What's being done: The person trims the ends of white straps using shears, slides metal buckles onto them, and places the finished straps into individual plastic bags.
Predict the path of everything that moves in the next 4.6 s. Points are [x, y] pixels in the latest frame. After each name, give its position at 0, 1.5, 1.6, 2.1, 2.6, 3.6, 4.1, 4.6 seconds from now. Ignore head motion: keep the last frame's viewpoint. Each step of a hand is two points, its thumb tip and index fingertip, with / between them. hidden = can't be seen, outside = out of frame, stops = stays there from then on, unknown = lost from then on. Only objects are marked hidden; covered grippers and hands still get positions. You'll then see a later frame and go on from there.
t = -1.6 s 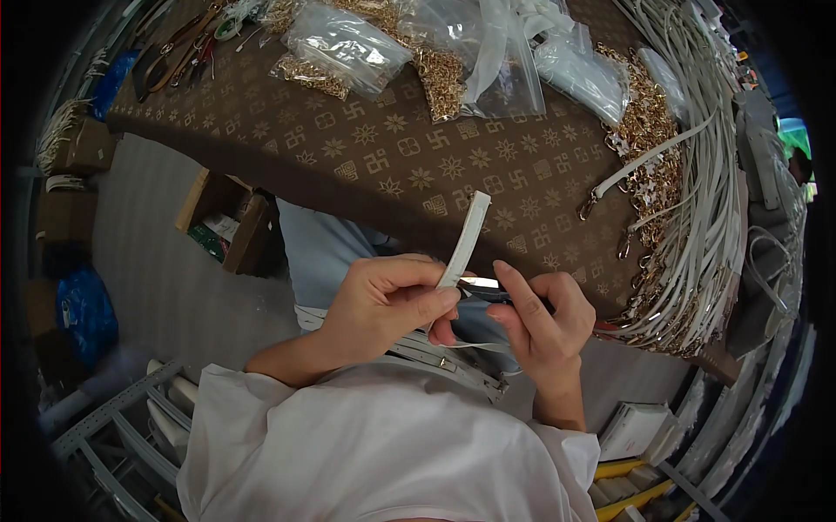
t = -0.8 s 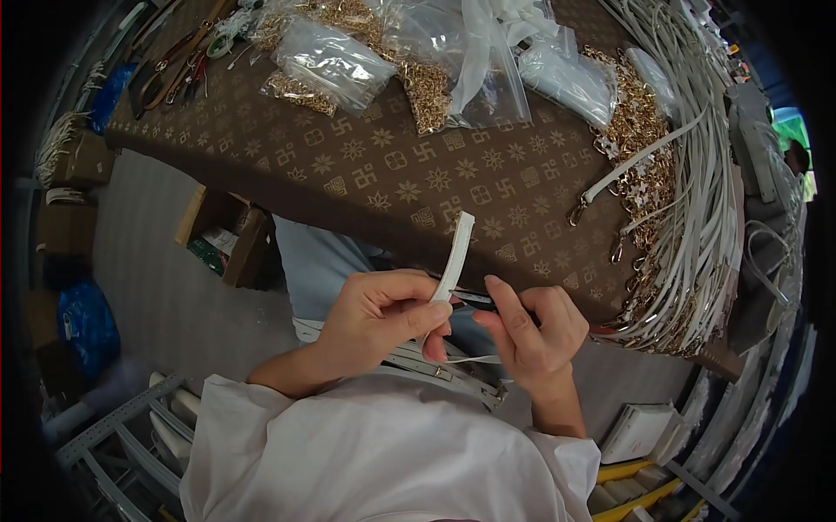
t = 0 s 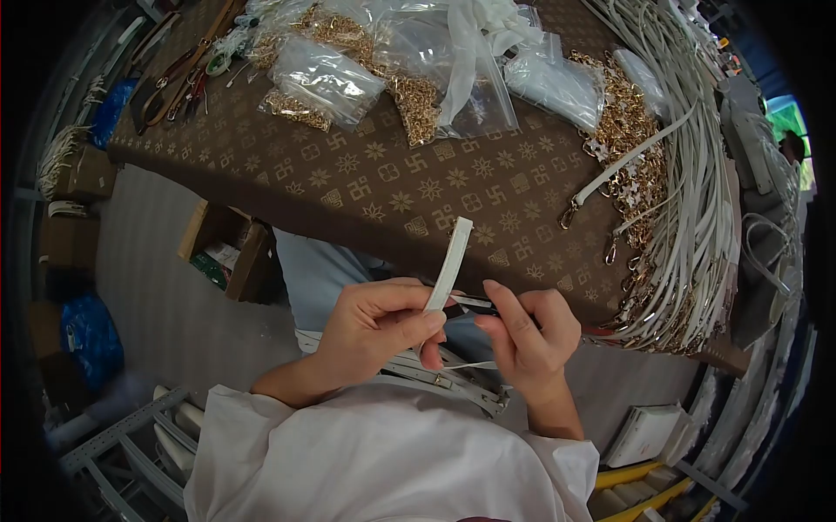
white strap with gold buckle and clasps: [444, 281] [444, 287] [443, 285] [393, 251] [485, 344] [475, 345] [426, 303] [472, 312]
black thread snips: [478, 307] [473, 302] [473, 299] [553, 195] stops
left hand: [433, 319]/[454, 302] [434, 323]/[458, 293] [433, 320]/[456, 290] [393, 257]/[409, 248] [436, 380]/[441, 389] [451, 338]/[460, 367] [410, 249]/[450, 229] [430, 290]/[447, 343]
right hand: [472, 322]/[490, 281] [470, 318]/[490, 283] [470, 314]/[489, 279] [444, 321]/[441, 307] [513, 348]/[513, 328] [493, 362]/[492, 352] [433, 374]/[429, 357] [493, 339]/[501, 325]

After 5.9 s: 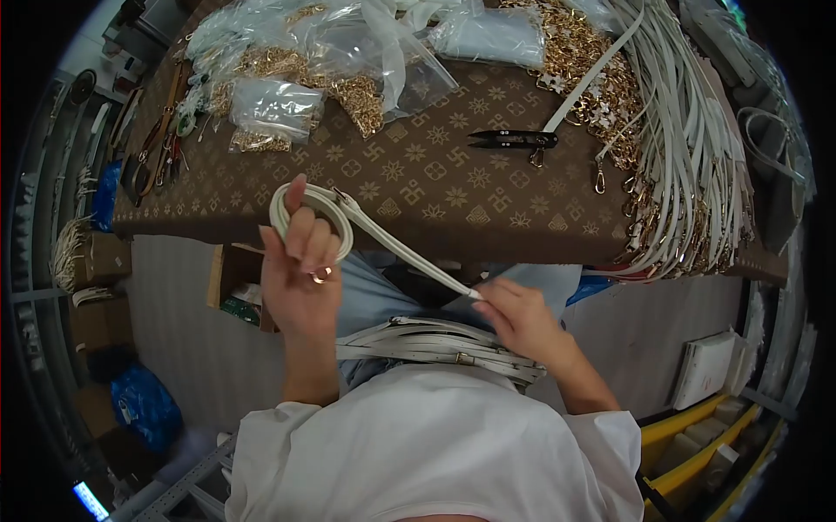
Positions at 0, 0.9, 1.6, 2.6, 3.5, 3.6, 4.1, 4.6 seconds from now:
white strap with gold buckle and clasps: [342, 211] [427, 297] [430, 309] [398, 272] [407, 275] [407, 274] [401, 285] [401, 281]
black thread snips: [515, 140] [515, 140] [515, 140] [523, 168] [475, 289] [476, 290] [465, 295] [487, 275]
left hand: [265, 224]/[306, 182] [441, 353]/[430, 311] [434, 345]/[441, 329] [404, 297]/[417, 290] [410, 304]/[428, 295] stops
right hand: [478, 308]/[475, 299] [509, 345]/[473, 327] [481, 333]/[469, 321] [513, 192]/[507, 176] [474, 309]/[460, 267] [474, 310]/[460, 268] [464, 310]/[451, 271] [479, 294]/[472, 252]

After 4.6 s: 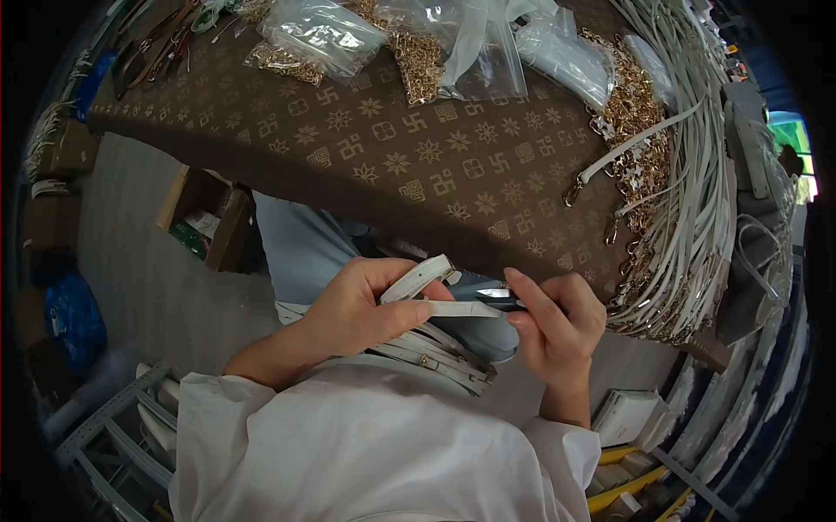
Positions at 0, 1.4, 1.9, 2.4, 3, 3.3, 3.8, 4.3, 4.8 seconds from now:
white strap with gold buckle and clasps: [418, 281] [432, 284] [421, 275] [423, 283] [411, 296] [414, 300] [414, 288] [354, 227] [361, 240]
black thread snips: [503, 298] [489, 314] [551, 186] [562, 176] [562, 176] [562, 176] [562, 176] [575, 192] [442, 264]
left hand: [427, 310]/[445, 306] [419, 313]/[443, 316] [414, 306]/[435, 304] [418, 298]/[432, 305] [424, 328]/[433, 321] [427, 337]/[435, 327] [421, 317]/[432, 305] [373, 254]/[384, 234] [377, 273]/[389, 247]
right hand: [495, 316]/[507, 275] [486, 341]/[492, 301] [537, 228]/[558, 191] [470, 317]/[471, 305] [479, 332]/[475, 331] [474, 336]/[481, 333] [476, 305]/[484, 283] [553, 218]/[560, 198] [437, 277]/[465, 230]

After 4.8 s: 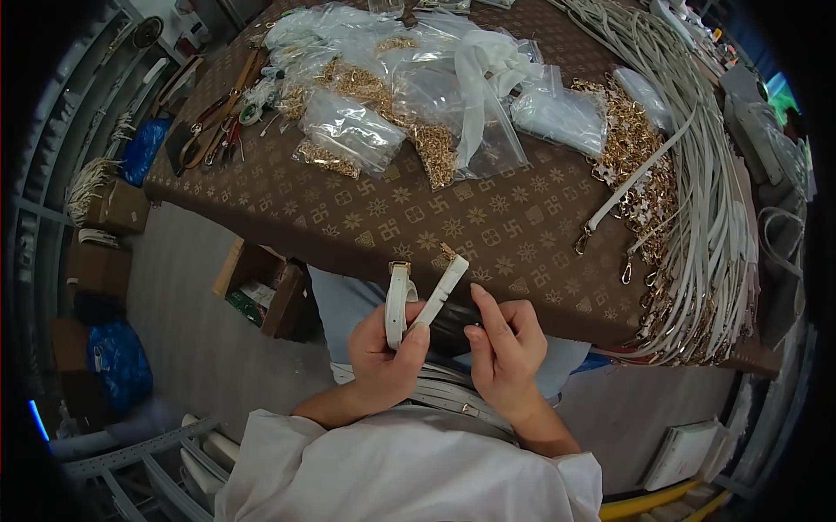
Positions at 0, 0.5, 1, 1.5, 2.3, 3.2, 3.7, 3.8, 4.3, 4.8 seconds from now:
white strap with gold buckle and clasps: [400, 303] [398, 307] [399, 305] [397, 294] [444, 368] [439, 330] [472, 316] [489, 300] [472, 323] [454, 302]
black thread snips: [464, 317] [461, 314] [465, 317] [569, 244] [571, 208] stops
small clear zip bag: [353, 130] [353, 130] [353, 130] [353, 130] [353, 130] [353, 130] [353, 130] [353, 130] [390, 157] [450, 212]
left hand: [413, 327]/[421, 307] [416, 337]/[423, 314] [414, 329]/[420, 308] [409, 314]/[422, 301] [445, 357]/[444, 394] [420, 333]/[430, 315] [427, 313]/[443, 275] [378, 220]/[390, 189] [399, 205]/[393, 194] [468, 266]/[465, 256]
right hand: [461, 328]/[477, 288] [462, 325]/[476, 292] [466, 327]/[481, 291] [527, 262]/[550, 227] [470, 356]/[464, 339] [461, 327]/[465, 337] [503, 313]/[503, 314] [516, 304]/[512, 309] [499, 327]/[509, 319] [478, 312]/[495, 301]

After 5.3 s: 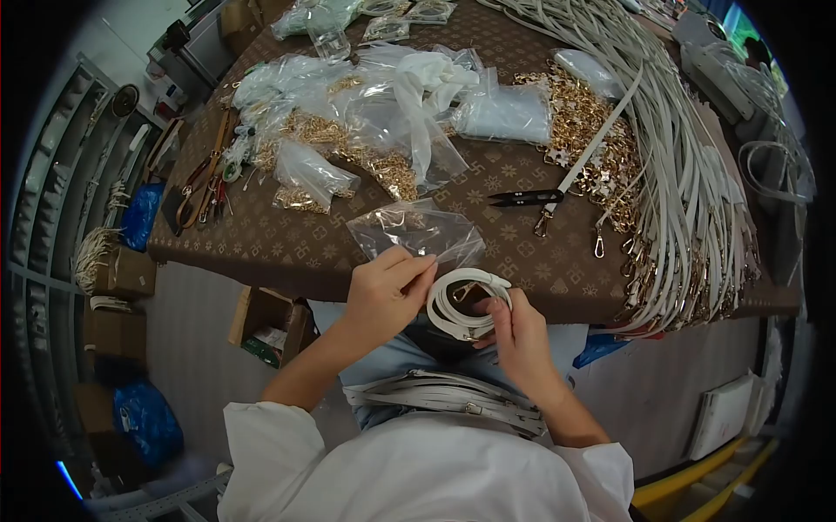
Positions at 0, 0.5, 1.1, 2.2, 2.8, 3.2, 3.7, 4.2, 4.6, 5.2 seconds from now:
white strap with gold buckle and clasps: [466, 303] [471, 301] [470, 289] [465, 354] [459, 335] [466, 330] [473, 316] [477, 311] [498, 301] [467, 276]
left hand: [433, 271]/[434, 261] [437, 284]/[441, 276] [437, 285]/[437, 282] [465, 329]/[472, 323] [462, 313]/[464, 312] [462, 314]/[463, 303] [457, 310]/[462, 288] [463, 308]/[462, 284] [438, 281]/[442, 264] [437, 273]/[436, 263]
right hand: [492, 301]/[487, 305] [492, 298]/[485, 311] [504, 279]/[482, 294] [493, 351]/[477, 353] [458, 372]/[481, 299] [469, 357]/[487, 299] [471, 344]/[501, 286] [482, 337]/[510, 282] [490, 331]/[529, 274] [453, 312]/[487, 246]

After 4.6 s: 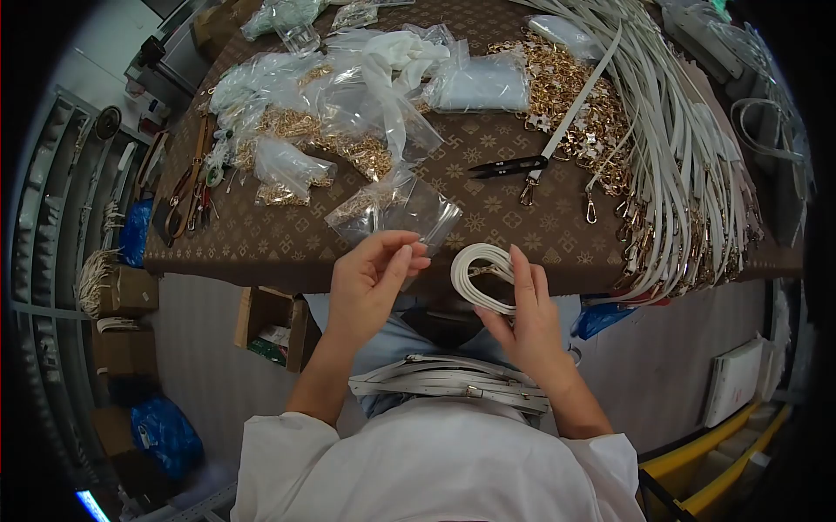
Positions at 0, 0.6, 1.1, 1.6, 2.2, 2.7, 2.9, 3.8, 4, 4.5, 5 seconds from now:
white strap with gold buckle and clasps: [485, 277] [447, 253] [428, 249] [429, 253] [413, 256] [421, 249] [405, 229] [397, 221] [393, 224] [341, 247] [400, 265]
small clear zip bag: [395, 215] [393, 215] [388, 223] [388, 221] [389, 234] [404, 227] [407, 225] [399, 230] [394, 233] [349, 243] [398, 257]
left hand: [418, 261]/[421, 243] [418, 252]/[416, 242] [420, 266]/[423, 261] [413, 267]/[416, 255] [365, 258]/[387, 255] [422, 248]/[431, 234] [434, 250]/[444, 238] [407, 245]/[428, 239] [391, 246]/[416, 239] [297, 246]/[365, 247] [388, 254]/[384, 231]
right hand: [480, 308]/[514, 246] [436, 292]/[466, 220] [428, 286]/[452, 221] [435, 289]/[459, 226] [418, 291]/[438, 226] [447, 292]/[467, 254] [445, 271]/[455, 237] [446, 252]/[448, 237] [446, 254]/[450, 238] [414, 211]/[408, 198] [434, 224]/[438, 216]

